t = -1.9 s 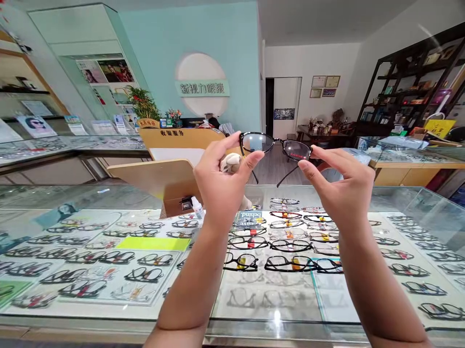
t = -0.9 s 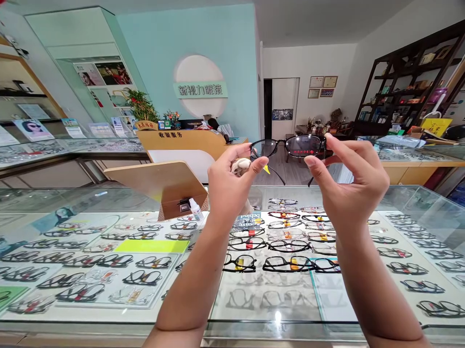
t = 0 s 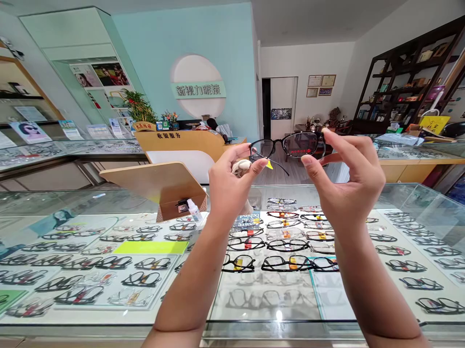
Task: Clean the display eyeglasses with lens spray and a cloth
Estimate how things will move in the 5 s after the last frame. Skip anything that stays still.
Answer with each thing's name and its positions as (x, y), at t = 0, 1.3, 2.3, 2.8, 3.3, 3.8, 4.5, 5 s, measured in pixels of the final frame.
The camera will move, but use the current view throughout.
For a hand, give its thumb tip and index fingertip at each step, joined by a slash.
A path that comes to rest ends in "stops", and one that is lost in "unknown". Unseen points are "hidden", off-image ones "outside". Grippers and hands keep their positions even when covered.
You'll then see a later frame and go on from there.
cream cleaning cloth: (241, 169) hidden (234, 172) (235, 172) (234, 172) (238, 176) (243, 189) (250, 204)
right hand: (309, 158)/(320, 132) (298, 160)/(311, 136) (320, 145)/(314, 144) (323, 143)/(319, 149) (321, 145)/(318, 150) (326, 144)/(319, 145) (314, 147)/(310, 152) (287, 174)/(285, 161)

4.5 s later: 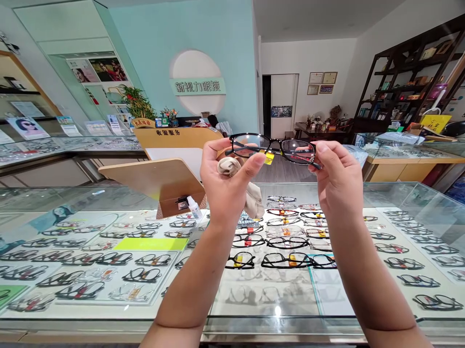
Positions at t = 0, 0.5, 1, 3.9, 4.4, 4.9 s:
black round eyeglasses with yellow tag: (275, 147) (282, 148) (290, 158) (245, 215) stops
cream cleaning cloth: (243, 186) (251, 201) (251, 209) hidden hidden (80, 210)
left hand: (264, 154)/(234, 144) (258, 141)/(259, 161) (275, 159)/(275, 180) unknown
right hand: (316, 144)/(311, 150) (288, 171)/(287, 158) (281, 180)/(281, 175) (243, 213)/(244, 209) (238, 206)/(240, 200) (249, 179)/(246, 176)

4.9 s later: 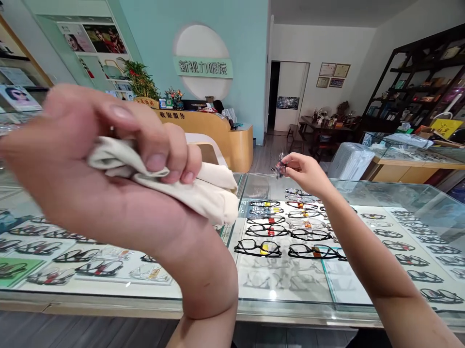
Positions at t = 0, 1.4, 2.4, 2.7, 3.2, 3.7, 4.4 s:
cream cleaning cloth: (185, 186) (304, 175) (313, 167) (315, 170) (309, 172) (212, 192) hidden
dark eyeglasses with tag and plastic-sleeved arm: (280, 168) (339, 153) (364, 146) (361, 148) (386, 132) (411, 127) (420, 132)
left hand: (90, 97)/(131, 135) (344, 155)/(324, 154) (338, 161)/(339, 151) (333, 166)/(338, 162) (336, 171)/(333, 160) (222, 182)/(202, 175) unknown
right hand: (284, 169)/(279, 166) (342, 162)/(339, 163) (370, 150)/(365, 156) (378, 150)/(368, 158) (397, 137)/(377, 146) (413, 133)/(391, 136) (432, 130)/(407, 141)

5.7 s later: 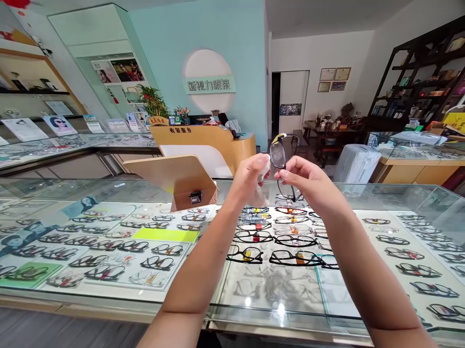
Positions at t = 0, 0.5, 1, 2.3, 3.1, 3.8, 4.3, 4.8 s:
cream cleaning cloth: (258, 193) (269, 178) hidden (227, 181) (265, 187) (287, 184) (274, 202) (271, 203)
dark eyeglasses with tag and plastic-sleeved arm: (283, 169) (297, 157) (305, 153) (306, 153) (282, 171) (311, 151) (295, 160) (282, 167)
small white spray bottle: (264, 168) (277, 174) hidden (239, 193) stops
left hand: (269, 153)/(266, 175) (285, 168)/(273, 183) unknown
right hand: (278, 170)/(287, 175) (297, 153)/(301, 161) (305, 148)/(310, 157) (306, 148)/(311, 157) (283, 170)/(289, 176) (314, 147)/(312, 156) (292, 157)/(297, 164) (277, 166)/(286, 171)

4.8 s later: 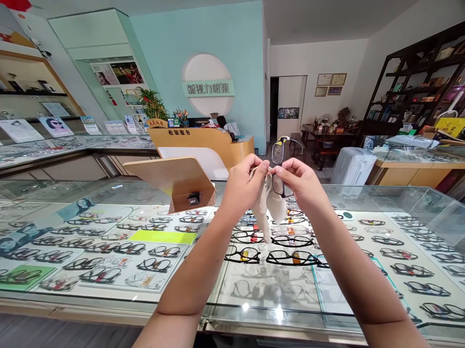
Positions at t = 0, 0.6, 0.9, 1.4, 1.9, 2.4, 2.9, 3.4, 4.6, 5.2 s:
cream cleaning cloth: (267, 203) (266, 204) (261, 211) (258, 202) (266, 203) (283, 202) (287, 210) (287, 202) (273, 200) (278, 200)
dark eyeglasses with tag and plastic-sleeved arm: (278, 168) (285, 163) (282, 167) (278, 170) (282, 166) (291, 157) (287, 158) (292, 154) (282, 154) (287, 158)
left hand: (270, 162)/(265, 175) (274, 166)/(266, 179) (269, 164)/(263, 176) (267, 161)/(257, 176) (273, 168)/(265, 179) (286, 168)/(279, 172) (296, 183)/(281, 183) (303, 179)/(295, 174) (282, 164)/(280, 159) (282, 163)/(285, 166)
right hand: (273, 167)/(282, 172) (278, 162)/(287, 167) (279, 164)/(286, 170) (277, 168)/(283, 174) (275, 169)/(284, 171) (288, 161)/(294, 164) (286, 162)/(293, 166) (292, 157)/(297, 163) (281, 171)/(282, 163) (281, 163)/(288, 169)

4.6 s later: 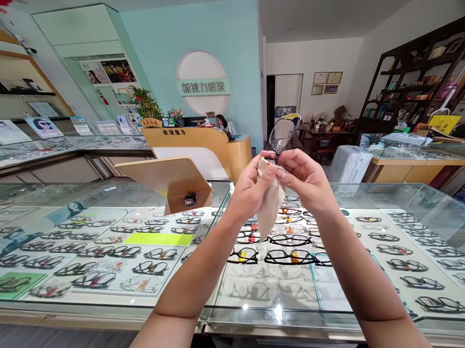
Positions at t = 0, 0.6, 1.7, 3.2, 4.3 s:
cream cleaning cloth: (270, 200) (274, 200) (282, 201) (280, 199) (268, 187)
dark eyeglasses with tag and plastic-sleeved arm: (278, 153) (282, 157) (284, 153) (281, 155) (274, 173)
left hand: (278, 164)/(276, 159) (278, 162)/(281, 166) (291, 176)/(290, 161) (292, 176)/(289, 171) (265, 159)/(267, 164)
right hand: (276, 171)/(278, 162) (277, 163)/(284, 168) (288, 156)/(293, 166) (285, 155)/(289, 165) (272, 176)/(278, 184)

